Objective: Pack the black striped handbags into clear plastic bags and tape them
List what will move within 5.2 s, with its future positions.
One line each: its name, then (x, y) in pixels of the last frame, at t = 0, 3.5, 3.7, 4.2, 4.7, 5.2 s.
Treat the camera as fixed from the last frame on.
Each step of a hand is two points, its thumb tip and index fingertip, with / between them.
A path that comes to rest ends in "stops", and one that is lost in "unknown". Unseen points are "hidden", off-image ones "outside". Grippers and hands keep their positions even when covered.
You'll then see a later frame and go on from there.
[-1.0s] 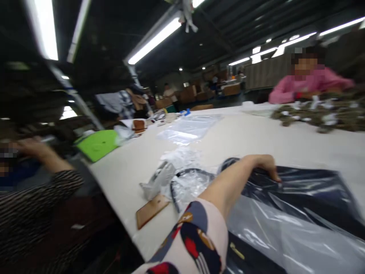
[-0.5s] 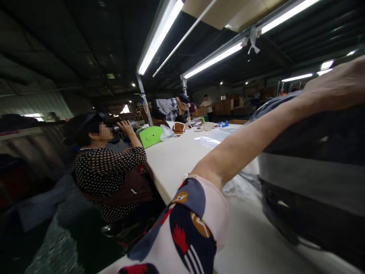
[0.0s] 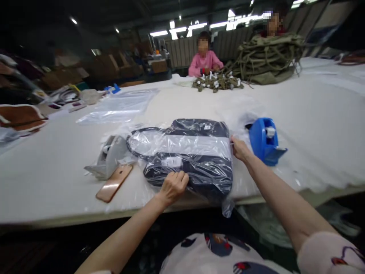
black striped handbag in clear plastic bag: (191, 155) (201, 141) (203, 142) (185, 148) (193, 153) (192, 155)

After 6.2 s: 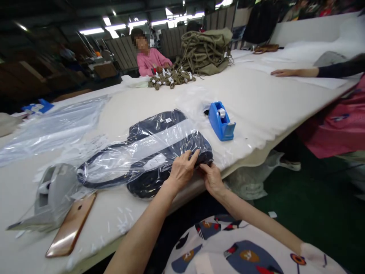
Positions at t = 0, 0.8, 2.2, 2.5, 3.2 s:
black striped handbag in clear plastic bag: (163, 150) (165, 151) (158, 145) (163, 139) (160, 150)
left hand: (192, 162)/(198, 152) (199, 175)/(201, 162) (197, 168)/(204, 163) (195, 168)/(203, 164) (200, 167)/(204, 164)
right hand: (200, 164)/(202, 161) (202, 157)/(201, 161) (232, 116)/(231, 121) (225, 121)/(228, 122) (232, 133)/(233, 137)

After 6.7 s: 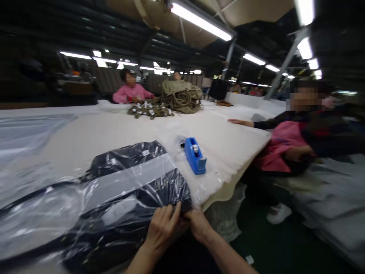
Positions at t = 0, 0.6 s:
black striped handbag in clear plastic bag: (125, 198) (136, 192)
left hand: (176, 216)/(180, 203) (176, 230)/(172, 206)
right hand: (180, 211)/(180, 210) (176, 223)/(171, 207)

